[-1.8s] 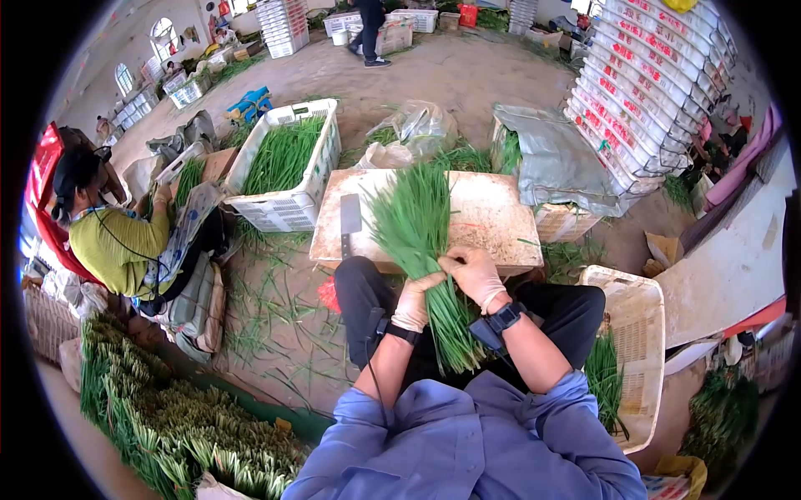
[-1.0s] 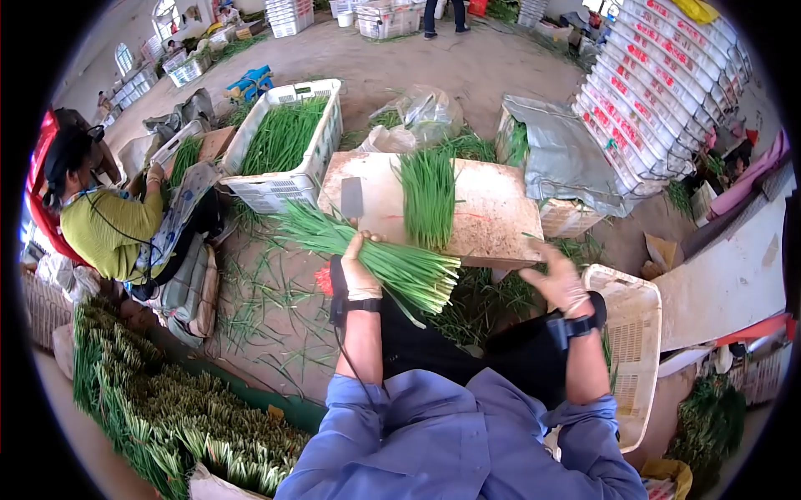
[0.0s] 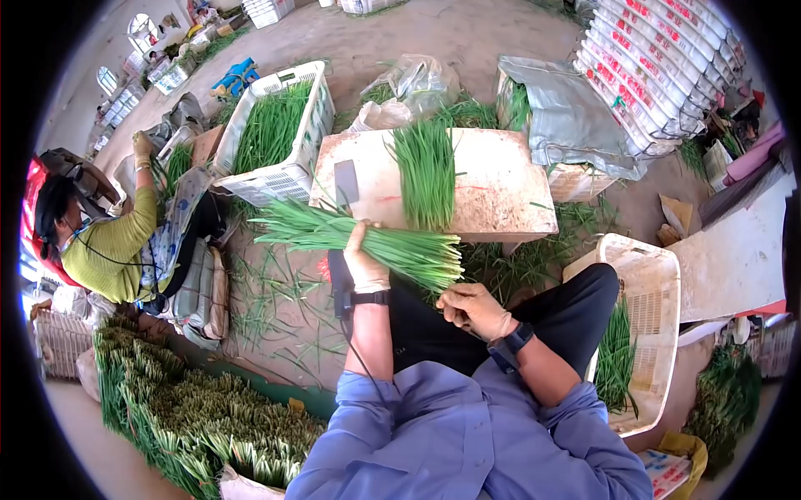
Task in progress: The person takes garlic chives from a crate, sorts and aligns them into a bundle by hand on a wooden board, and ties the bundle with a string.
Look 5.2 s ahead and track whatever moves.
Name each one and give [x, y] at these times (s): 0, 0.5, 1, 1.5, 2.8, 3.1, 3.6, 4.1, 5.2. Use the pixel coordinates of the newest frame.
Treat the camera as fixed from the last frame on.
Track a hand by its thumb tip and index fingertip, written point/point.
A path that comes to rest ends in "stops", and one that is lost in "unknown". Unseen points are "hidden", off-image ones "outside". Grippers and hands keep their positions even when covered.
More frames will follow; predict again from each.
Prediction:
bunch of garlic chives: [369, 242] [365, 240] [363, 239] [361, 237] [401, 224] [481, 221] [510, 233] [493, 233] [496, 206]
left hand: [362, 224]/[356, 211] [359, 223]/[355, 211] [362, 222]/[353, 210] [365, 219]/[368, 220] [424, 227]/[419, 220] [456, 201]/[451, 183] [499, 271]/[488, 256] [497, 289]/[498, 278] [493, 279]/[491, 258]
right hand: [446, 294]/[441, 307] [466, 267]/[467, 261] [445, 279]/[441, 272] [440, 264]/[442, 266] [419, 292]/[429, 239] [472, 264]/[462, 244] [497, 257]/[484, 245] [490, 251]/[482, 253] [517, 241]/[513, 220]

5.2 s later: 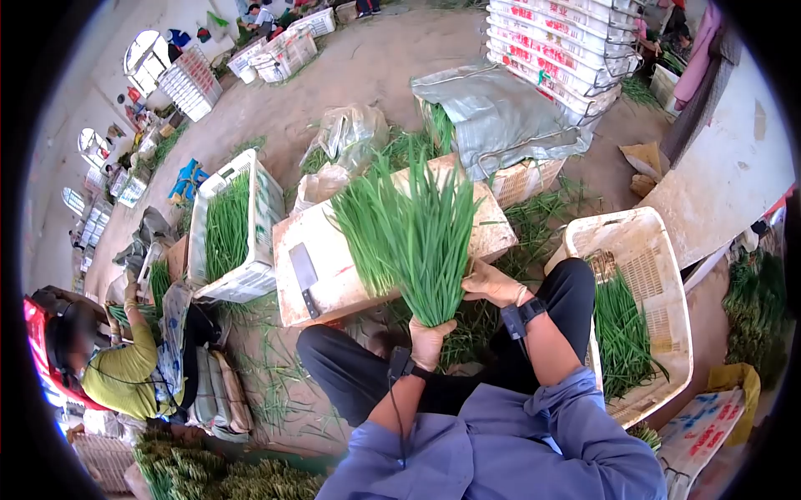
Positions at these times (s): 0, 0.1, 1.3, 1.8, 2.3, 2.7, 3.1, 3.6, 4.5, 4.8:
bunch of garlic chives: [433, 252] [439, 245] [496, 236] [462, 242] [401, 196] [362, 222] [367, 227] stops
left hand: [454, 322]/[446, 303] [454, 321]/[446, 303] [432, 289]/[429, 257] [458, 322]/[427, 276] [354, 258]/[351, 261] [357, 245]/[356, 249] [359, 249]/[359, 253] [365, 257]/[363, 257] [384, 245]/[352, 238] [380, 238]/[352, 237]
right hand: [461, 282]/[457, 257] [452, 267]/[454, 236] [461, 260]/[428, 258] [449, 258]/[445, 257] [387, 215]/[387, 212] [360, 240]/[387, 214] [371, 230]/[394, 220] [379, 236]/[390, 225] [384, 240]/[399, 241] [386, 276]/[401, 271]

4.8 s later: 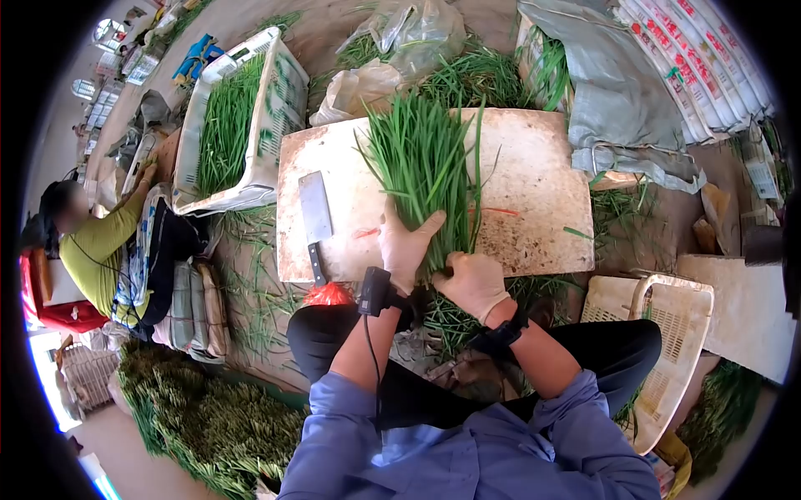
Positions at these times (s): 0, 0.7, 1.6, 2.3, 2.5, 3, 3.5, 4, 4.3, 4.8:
bunch of garlic chives: [429, 187] [429, 188] [427, 186] [436, 186] [435, 185] [430, 182] [434, 184] [441, 186] [442, 185] [442, 175]
left hand: [440, 216]/[394, 194] [431, 228]/[399, 202] [432, 224]/[397, 200] [429, 225]/[399, 195] [429, 225]/[398, 195] [437, 215]/[408, 194] [434, 229]/[405, 198] [427, 228]/[405, 197] [435, 227]/[404, 198] [451, 233]/[405, 197]
right hand: [434, 276]/[455, 272] [455, 253]/[461, 262] [434, 253]/[446, 250] [472, 226]/[480, 211] [462, 221]/[474, 210] [439, 236]/[453, 222] [441, 226]/[451, 224] [458, 264]/[476, 254] [459, 266]/[469, 254] [462, 260]/[463, 251]

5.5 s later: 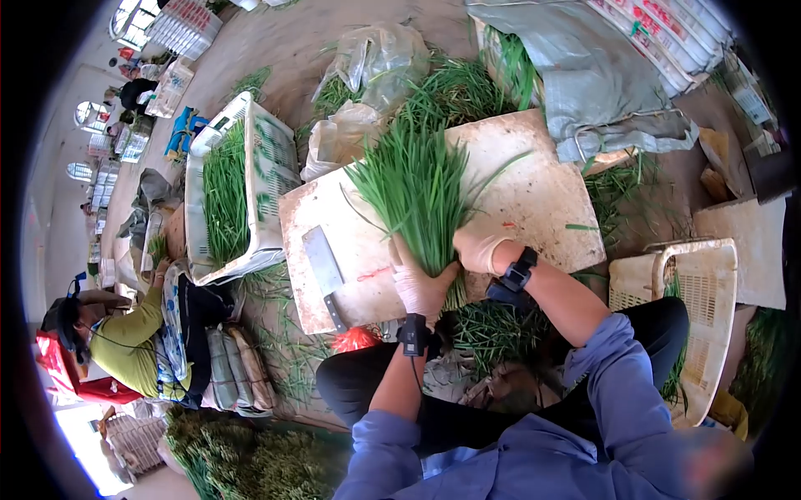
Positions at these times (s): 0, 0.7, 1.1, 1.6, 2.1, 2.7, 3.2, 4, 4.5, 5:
red string: [373, 272] [373, 272] [373, 272] [373, 272] [373, 272] [373, 272] [380, 268] [424, 249] stops
left hand: [454, 266]/[394, 234] [453, 265]/[393, 235] [454, 266]/[393, 236] [459, 272]/[386, 238] [440, 260]/[405, 231] [429, 260]/[404, 231] [428, 259]/[393, 238] [366, 275]/[358, 263] [392, 273]/[390, 270] [430, 259]/[420, 255]
right hand: [465, 250]/[466, 251] [476, 150]/[482, 144] [484, 238]/[487, 230] [462, 254]/[462, 253] [426, 268]/[427, 261] [428, 272]/[426, 265] [418, 262]/[427, 257] [423, 258]/[429, 251] [422, 257]/[426, 253] [426, 251]/[426, 246]

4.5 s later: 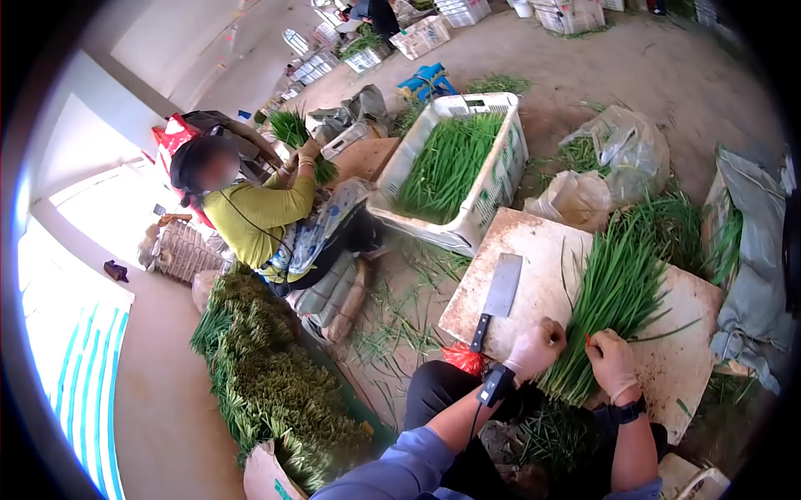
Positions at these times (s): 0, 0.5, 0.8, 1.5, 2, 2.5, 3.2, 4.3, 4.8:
bunch of garlic chives: [605, 310] [605, 310] [605, 310] [605, 310] [605, 310] [605, 310] [605, 310] [604, 319] [604, 349]
red string: [586, 340] [589, 343] [582, 340] [586, 341] [588, 343] [588, 344] [600, 345] [608, 348] [611, 377]
left hand: [560, 342]/[560, 338] [590, 353]/[587, 345] [587, 344]/[584, 337] [585, 344]/[587, 328] [586, 350]/[590, 330] [588, 340]/[591, 340] [586, 318]/[588, 306] [571, 324]/[571, 324] [600, 358]/[607, 358]
right hand: [590, 348]/[595, 348] [597, 346]/[600, 343] [592, 352]/[597, 349] [594, 355]/[598, 354] [594, 351]/[598, 350] [592, 346]/[596, 346] [614, 346]/[612, 348] [620, 353]/[618, 355] [594, 393]/[600, 373]

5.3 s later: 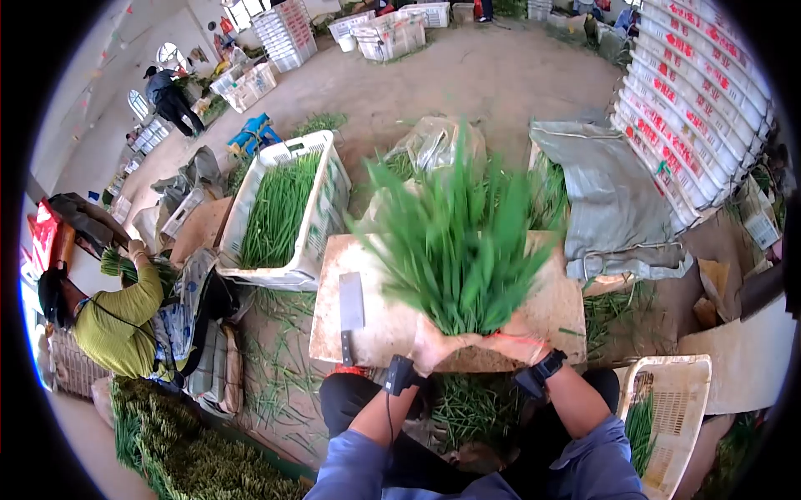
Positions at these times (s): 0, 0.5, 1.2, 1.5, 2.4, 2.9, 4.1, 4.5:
bunch of garlic chives: [461, 269] [479, 343] [468, 312] [463, 310] [452, 304] [448, 309] [465, 305] [467, 319]
red string: [503, 336] hidden hidden hidden [471, 329] [476, 332] [486, 304] [483, 300]
left hand: [474, 336]/[464, 305] [464, 362]/[463, 341] [473, 351]/[472, 336] [472, 347]/[473, 335] [481, 352]/[473, 341] [443, 318]/[440, 335] [468, 338]/[469, 312] [478, 361]/[496, 310]
right hand: [467, 344]/[467, 310] [476, 353]/[477, 325] [464, 342]/[466, 314] [467, 341]/[468, 313] [467, 333]/[478, 308] [486, 312]/[493, 310] [476, 341]/[476, 337] [474, 365]/[477, 361]

